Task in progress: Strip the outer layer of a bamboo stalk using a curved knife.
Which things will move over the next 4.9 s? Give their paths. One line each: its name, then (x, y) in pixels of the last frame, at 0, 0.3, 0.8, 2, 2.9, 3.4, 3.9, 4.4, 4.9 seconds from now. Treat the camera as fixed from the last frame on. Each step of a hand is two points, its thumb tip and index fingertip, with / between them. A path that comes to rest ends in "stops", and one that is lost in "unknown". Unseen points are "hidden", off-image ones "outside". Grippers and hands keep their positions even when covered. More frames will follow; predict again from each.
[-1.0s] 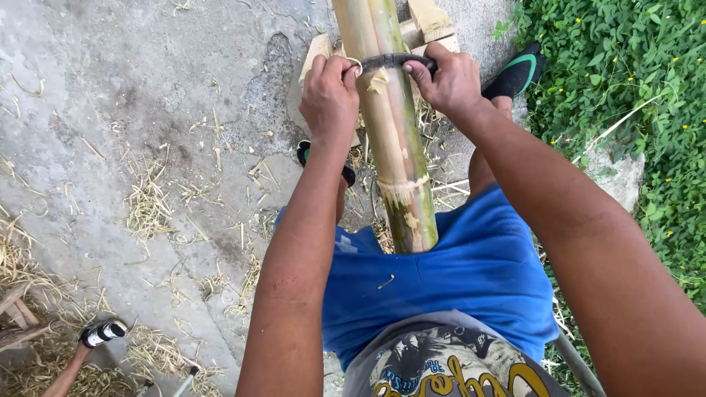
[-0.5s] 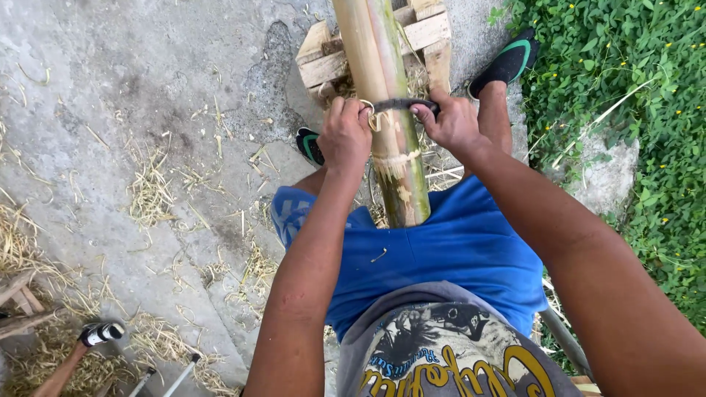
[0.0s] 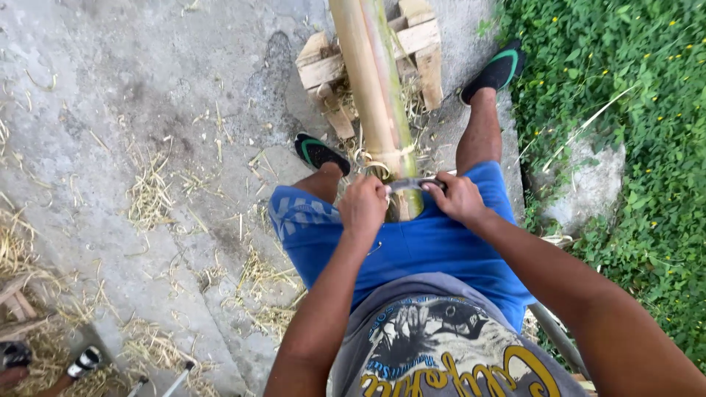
curved dark knife: (411, 183) (405, 155) outside (365, 12) (399, 172) (381, 85) outside outside (367, 1)
left hand: (382, 187)/(378, 188) (378, 162)/(372, 163) (326, 0)/outside (333, 21)/(325, 20) (373, 178)/(368, 181) (350, 89)/(345, 90) outside outside (334, 9)/(327, 10)
right hand: (426, 182)/(438, 184) (420, 158)/(433, 158) outside/(392, 3) (378, 18)/(397, 25) (415, 174)/(429, 176) (395, 87)/(410, 91) outside outside (376, 6)/(395, 15)

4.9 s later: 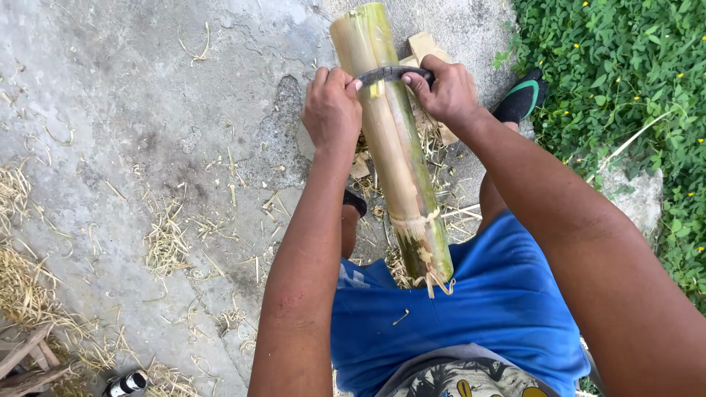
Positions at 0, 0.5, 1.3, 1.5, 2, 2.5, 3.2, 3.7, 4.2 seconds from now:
curved dark knife: (392, 73) (416, 140) (439, 245) (427, 212) (375, 51) (375, 59) (375, 71) (390, 97) (409, 150)
left hand: (355, 86)/(348, 88) (382, 152)/(373, 155) (412, 254)/(405, 254) (398, 220)/(392, 219) (340, 56)/(332, 57) (309, 20)/(302, 30) (337, 79)/(330, 76) (350, 112)/(345, 106) (373, 159)/(367, 157)
right hand: (402, 77)/(422, 80) (424, 145)/(445, 144) (451, 241)/(462, 237) (442, 211)/(455, 210) (393, 54)/(412, 62) unknown

